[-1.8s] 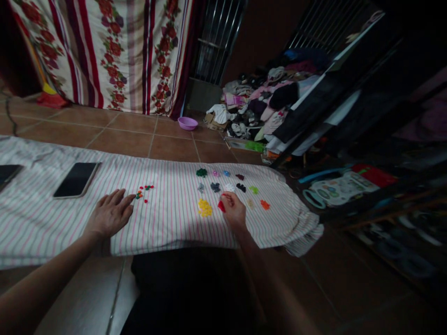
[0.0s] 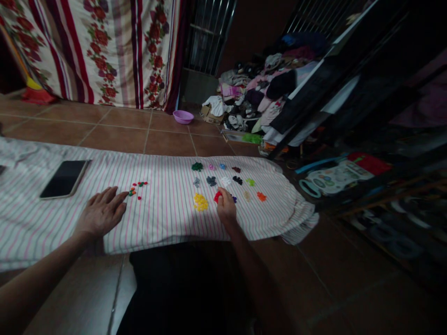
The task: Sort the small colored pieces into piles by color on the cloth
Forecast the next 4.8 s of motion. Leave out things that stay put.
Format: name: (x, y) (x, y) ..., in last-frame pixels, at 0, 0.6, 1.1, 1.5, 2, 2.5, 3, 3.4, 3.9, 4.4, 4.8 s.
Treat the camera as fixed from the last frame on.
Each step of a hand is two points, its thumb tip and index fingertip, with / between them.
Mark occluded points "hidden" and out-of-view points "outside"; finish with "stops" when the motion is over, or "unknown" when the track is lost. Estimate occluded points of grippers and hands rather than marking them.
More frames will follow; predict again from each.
right hand: (221, 198)/(217, 189) (221, 195)/(218, 188) (223, 195)/(222, 189) (228, 195)/(225, 189) (191, 191)/(185, 185) (149, 184)/(142, 179) (145, 188)/(138, 187) (145, 188)/(138, 187) (145, 188)/(137, 188) (147, 186)/(142, 184) (149, 185)/(145, 182)

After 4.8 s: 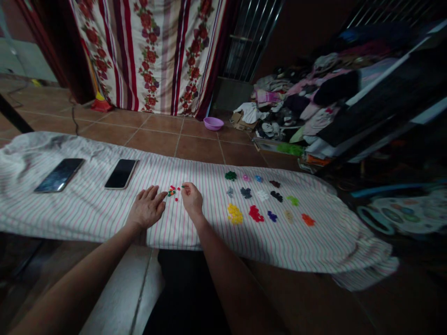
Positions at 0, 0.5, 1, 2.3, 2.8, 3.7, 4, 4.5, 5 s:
small dark green bead: (182, 187) (185, 194) (191, 195) (241, 189) (238, 176) (236, 177) hidden hidden hidden
right hand: (184, 189)/(181, 186) (184, 197)/(183, 193) (188, 198)/(188, 196) (242, 192)/(238, 188) (242, 180)/(239, 177) (240, 179)/(235, 177) (240, 177)/(236, 175) (202, 181)/(196, 181) (180, 189)/(177, 189)

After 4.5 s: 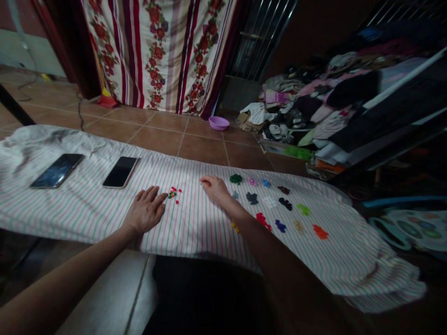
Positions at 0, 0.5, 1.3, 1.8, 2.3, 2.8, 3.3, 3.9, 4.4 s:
small red bead: (180, 191) (179, 190) (228, 195) (268, 223) (266, 222) hidden hidden hidden hidden
right hand: (205, 184)/(198, 183) (181, 192)/(178, 192) (232, 199)/(227, 197) (271, 226)/(264, 223) (269, 227)/(263, 223) (243, 213)/(237, 210) (180, 204)/(176, 200) (174, 201)/(171, 195) (172, 201)/(169, 199)

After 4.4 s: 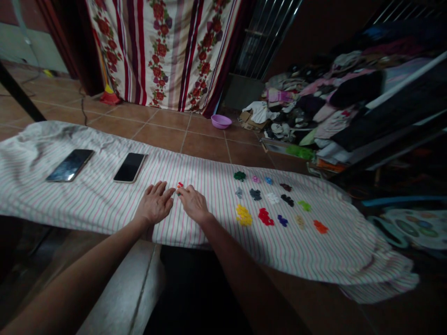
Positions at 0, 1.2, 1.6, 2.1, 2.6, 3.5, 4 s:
small dark green bead: (177, 193) (195, 198) (231, 199) (254, 197) (247, 174) hidden hidden
right hand: (180, 195)/(177, 193) (196, 200)/(195, 198) (232, 202)/(230, 199) (256, 200)/(253, 196) (250, 176)/(246, 173) (224, 173)/(218, 170) (185, 184)/(179, 186)

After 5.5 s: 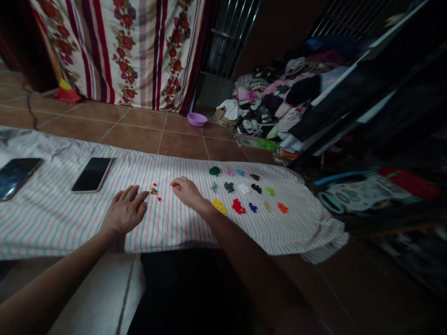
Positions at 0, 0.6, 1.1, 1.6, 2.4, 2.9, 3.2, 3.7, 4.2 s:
small red bead: (171, 184) (210, 185) (236, 189) (250, 196) (242, 205) hidden hidden hidden hidden
right hand: (176, 187)/(170, 187) (214, 189)/(207, 186) (240, 192)/(234, 189) (252, 198)/(248, 195) (246, 209)/(239, 204) (251, 210)/(245, 204) (242, 215)/(242, 208) (245, 213)/(242, 206) (200, 199)/(195, 197)

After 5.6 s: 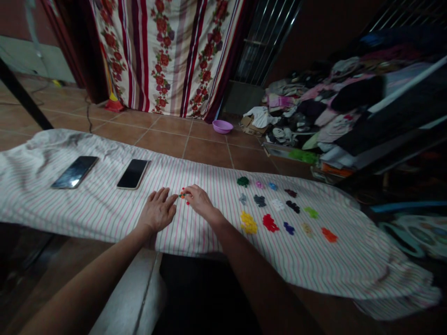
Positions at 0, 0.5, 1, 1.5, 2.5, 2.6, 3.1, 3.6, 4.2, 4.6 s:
small dark green bead: (184, 195) (188, 192) (189, 194) (204, 194) (249, 184) (248, 184) hidden hidden hidden hidden
right hand: (186, 196)/(181, 196) (189, 196)/(187, 194) (190, 198)/(190, 195) (204, 200)/(204, 196) (252, 188)/(246, 184) (252, 189)/(246, 185) (251, 188)/(246, 184) (217, 189)/(212, 187) (184, 206)/(184, 199) (187, 207)/(186, 203)

